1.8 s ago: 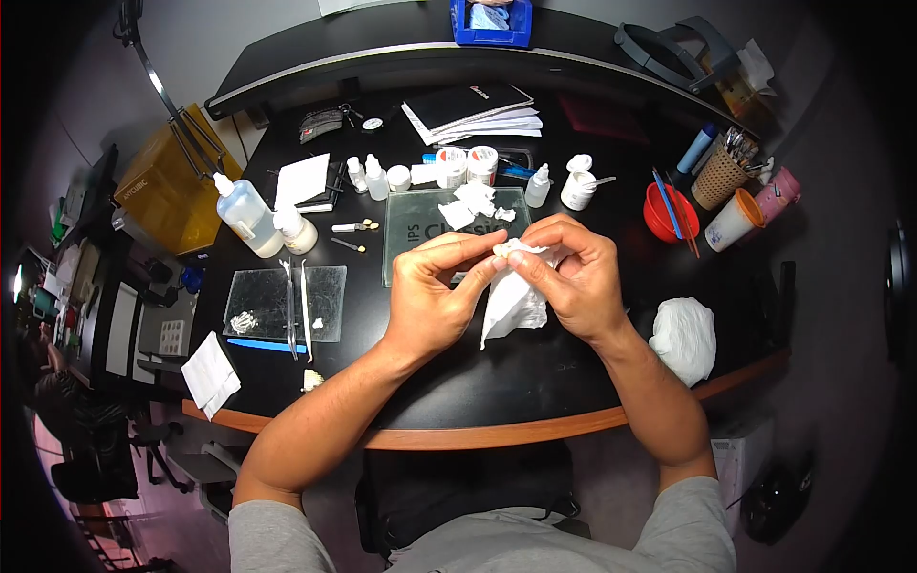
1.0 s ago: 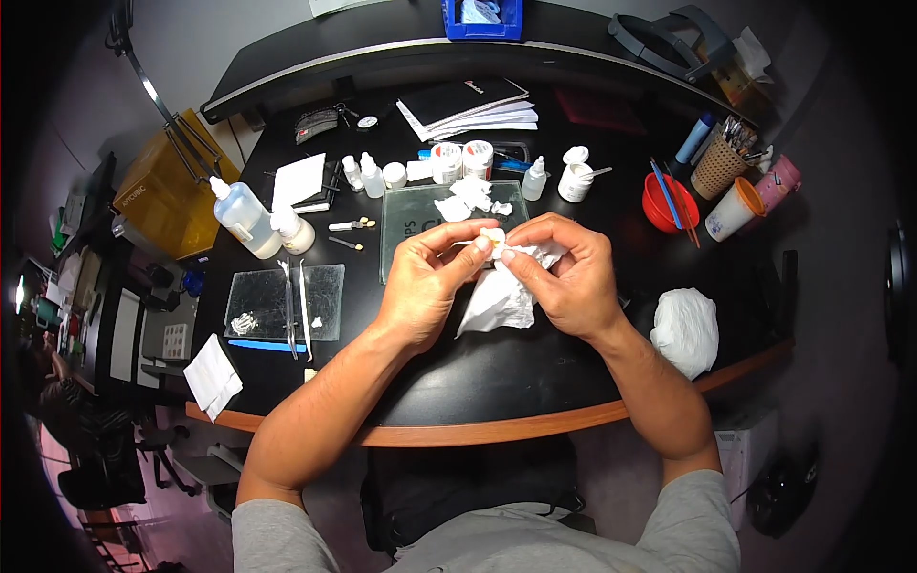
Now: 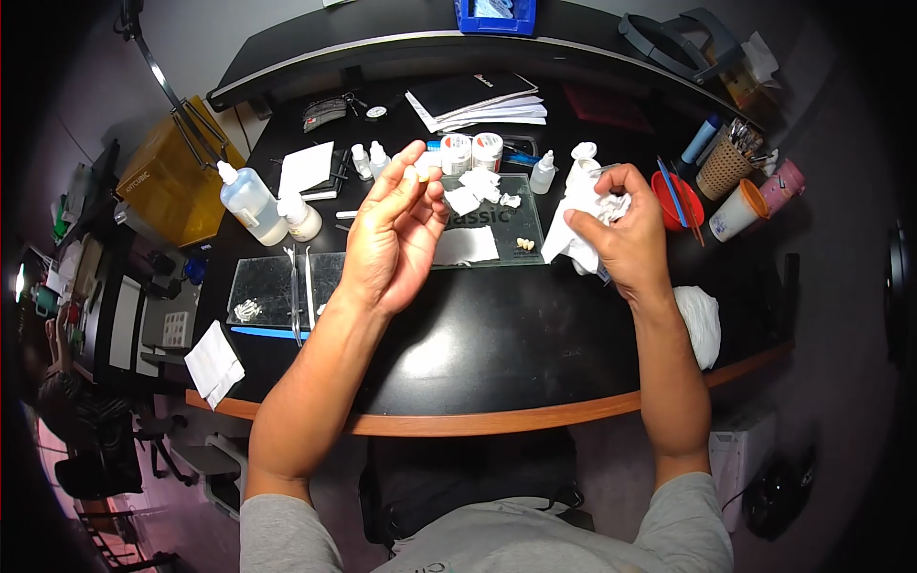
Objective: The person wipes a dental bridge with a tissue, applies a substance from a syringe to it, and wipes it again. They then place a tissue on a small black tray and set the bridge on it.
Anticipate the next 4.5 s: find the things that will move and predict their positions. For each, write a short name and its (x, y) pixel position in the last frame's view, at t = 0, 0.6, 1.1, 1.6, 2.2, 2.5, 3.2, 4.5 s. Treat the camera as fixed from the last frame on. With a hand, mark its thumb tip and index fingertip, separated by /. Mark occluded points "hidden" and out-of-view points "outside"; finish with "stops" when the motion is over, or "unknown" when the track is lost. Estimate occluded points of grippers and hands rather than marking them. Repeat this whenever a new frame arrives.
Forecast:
small ivory dental bridge: (424, 170) (455, 185) (507, 234) (508, 240) (511, 240) (506, 245) (501, 231) (512, 238)
crumpled white tissue: (579, 226) (572, 237) (545, 255) (551, 266) (560, 252) (547, 260) (566, 242) (554, 260)
left hand: (410, 175)/(421, 149) (443, 192)/(454, 163) (505, 241)/(511, 218) (511, 246)/(516, 225) (508, 246)/(512, 230) (508, 249)/(509, 233) (502, 244)/(501, 219) (507, 248)/(505, 227)
right hand: (569, 213)/(592, 188) (574, 207)/(572, 195) (523, 246)/(521, 234) (535, 252)/(530, 241) (531, 244)/(529, 233) (528, 255)/(523, 244) (532, 230)/(538, 222) (524, 245)/(528, 239)

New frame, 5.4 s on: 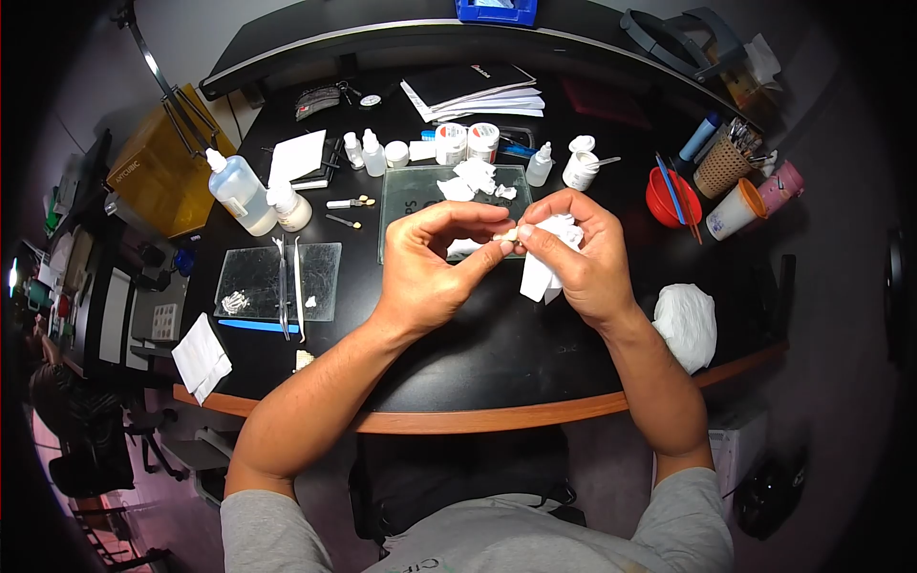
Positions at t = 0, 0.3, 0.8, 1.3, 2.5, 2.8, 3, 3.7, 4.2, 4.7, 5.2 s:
small ivory dental bridge: (509, 236) (508, 234) (500, 237) (510, 234) (499, 225) (490, 219) (488, 217) (498, 224) (503, 225) (500, 224) (497, 218)
crumpled white tissue: (549, 255) (546, 255) (541, 258) (551, 254) (568, 245) (581, 231) (574, 239) (555, 248) (552, 251) stops
left hand: (510, 247)/(506, 213) (511, 249)/(500, 207) (500, 246)/(484, 175) (509, 246)/(503, 202) (493, 219)/(498, 216) (484, 215)/(491, 210) (487, 212)/(496, 207) (496, 220)/(506, 214) (500, 232)/(504, 219) (495, 232)/(498, 220) (489, 224)/(493, 206)
right hand: (524, 230)/(529, 220) (525, 234)/(526, 224) (513, 246)/(519, 239) (522, 242)/(524, 233) (547, 217)/(550, 205) (551, 203)/(559, 199) (553, 197)/(550, 198) (524, 231)/(522, 226) (517, 233)/(522, 226) (519, 237)/(515, 228) (527, 231)/(527, 222)

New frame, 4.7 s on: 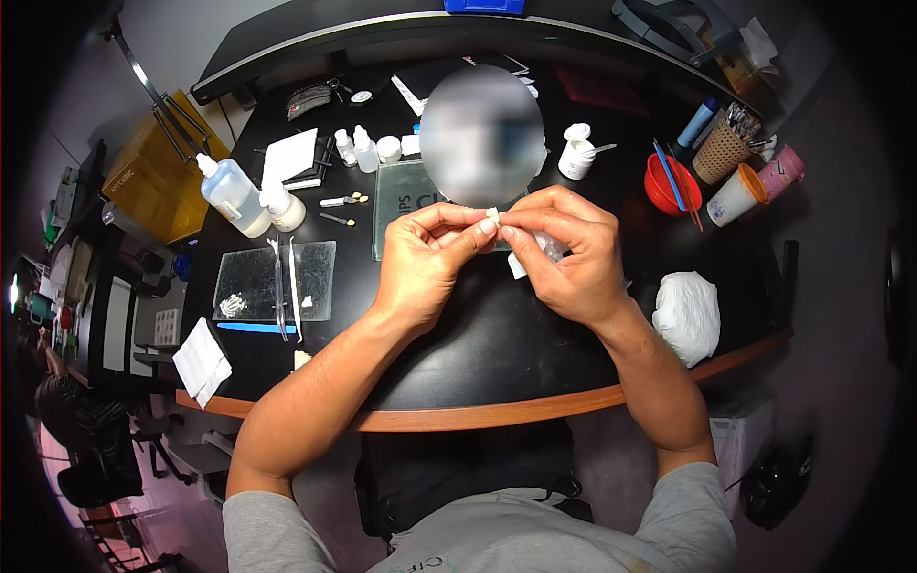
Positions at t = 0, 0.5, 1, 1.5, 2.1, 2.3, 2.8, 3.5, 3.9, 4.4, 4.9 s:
left hand: (488, 224)/(491, 212) (481, 217)/(485, 198) (486, 216)/(498, 200) (499, 230)/(503, 213) (494, 229)/(497, 217) (499, 233)/(501, 221) (488, 224)/(490, 203) (477, 216)/(482, 191) (491, 230)/(490, 199) stops
right hand: (512, 229)/(508, 219) (520, 222)/(519, 213) (520, 214)/(523, 211) (510, 218)/(522, 214) (512, 229)/(519, 219) (515, 225)/(522, 218) (508, 237)/(511, 225) (521, 212)/(518, 198) (513, 220)/(507, 208) (527, 215)/(518, 204) (519, 217)/(523, 211)

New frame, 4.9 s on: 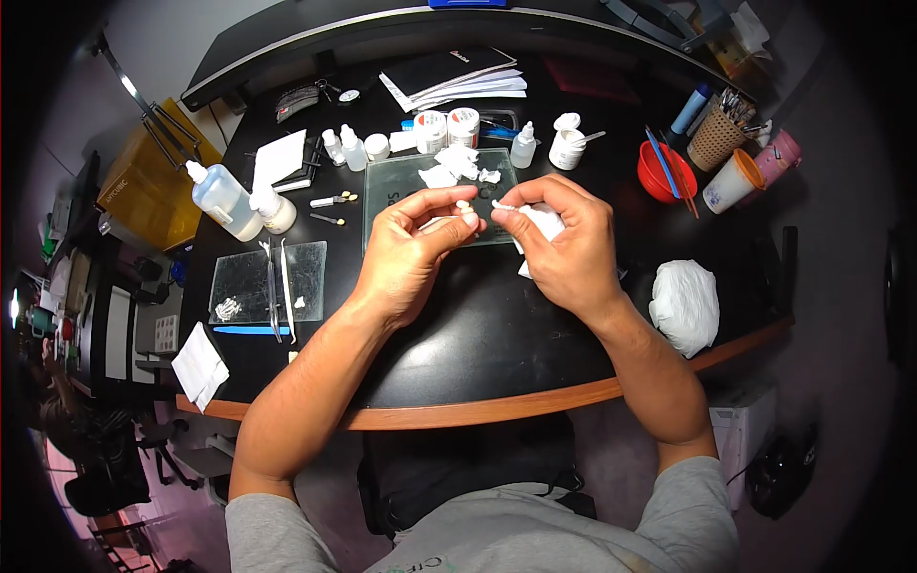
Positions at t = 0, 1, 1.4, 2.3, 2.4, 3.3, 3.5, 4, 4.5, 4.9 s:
small ivory dental bridge: (464, 209) (473, 208) (474, 209) (478, 208) (482, 211) (487, 216) (486, 216) (482, 212) (487, 219) (488, 218)
left hand: (472, 221)/(474, 193) (472, 218)/(471, 192) (472, 215)/(470, 193) (473, 219)/(473, 198) (478, 224)/(478, 200) (484, 231)/(486, 205) (485, 231)/(485, 206) (481, 225)/(483, 203) (484, 234)/(485, 214) (487, 231)/(487, 212)

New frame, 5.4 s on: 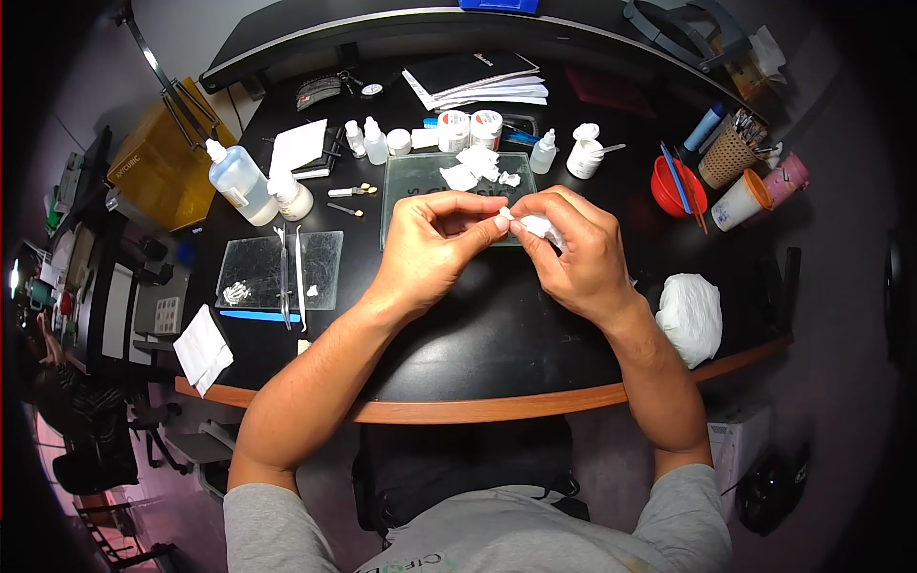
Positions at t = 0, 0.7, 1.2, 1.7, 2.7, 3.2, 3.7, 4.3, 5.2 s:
small ivory dental bridge: (504, 215) (509, 220) (506, 216) (509, 218) (513, 221) (519, 227) (503, 217) (518, 223) (515, 218)
crumpled white tissue: (540, 228) (553, 226) (551, 230) (559, 229) (547, 225) (541, 227) (534, 228) (556, 225) (547, 220)
left hand: (505, 225)/(506, 207) (508, 228)/(508, 211) (505, 225)/(507, 211) (508, 227)/(510, 210) (508, 233)/(512, 211) (516, 240)/(517, 218) (503, 223)/(503, 209) (509, 232)/(515, 216) (503, 225)/(509, 214)
right hand: (522, 226)/(524, 213) (521, 223)/(520, 220) (524, 221)/(526, 210) (519, 213)/(520, 211) (521, 215)/(532, 227) (524, 206)/(531, 242) (517, 223)/(518, 213) (524, 218)/(522, 227) (519, 219)/(512, 226)

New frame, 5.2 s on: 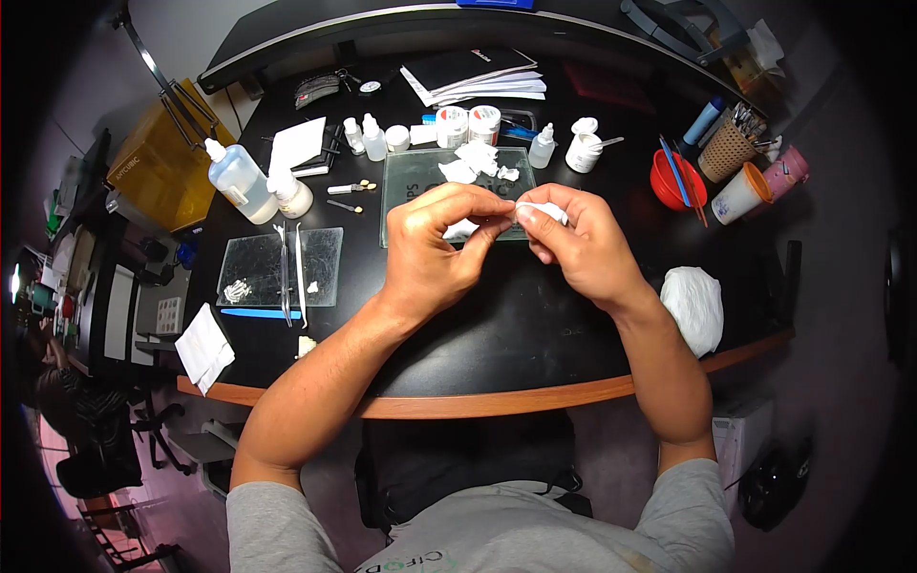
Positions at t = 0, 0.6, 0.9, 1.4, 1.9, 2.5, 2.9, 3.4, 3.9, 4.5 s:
small ivory dental bridge: (514, 212) (497, 196) stops
left hand: (502, 219)/(508, 207) (488, 200)/(498, 177) (488, 201)/(496, 181) (490, 204)/(499, 180) (490, 201)/(498, 183) (495, 208)/(499, 194) stops
right hand: (518, 213)/(511, 219) (534, 208)/(531, 193) (528, 215)/(531, 200) (528, 206)/(530, 198) (528, 204)/(530, 201) (515, 220)/(519, 208) stops

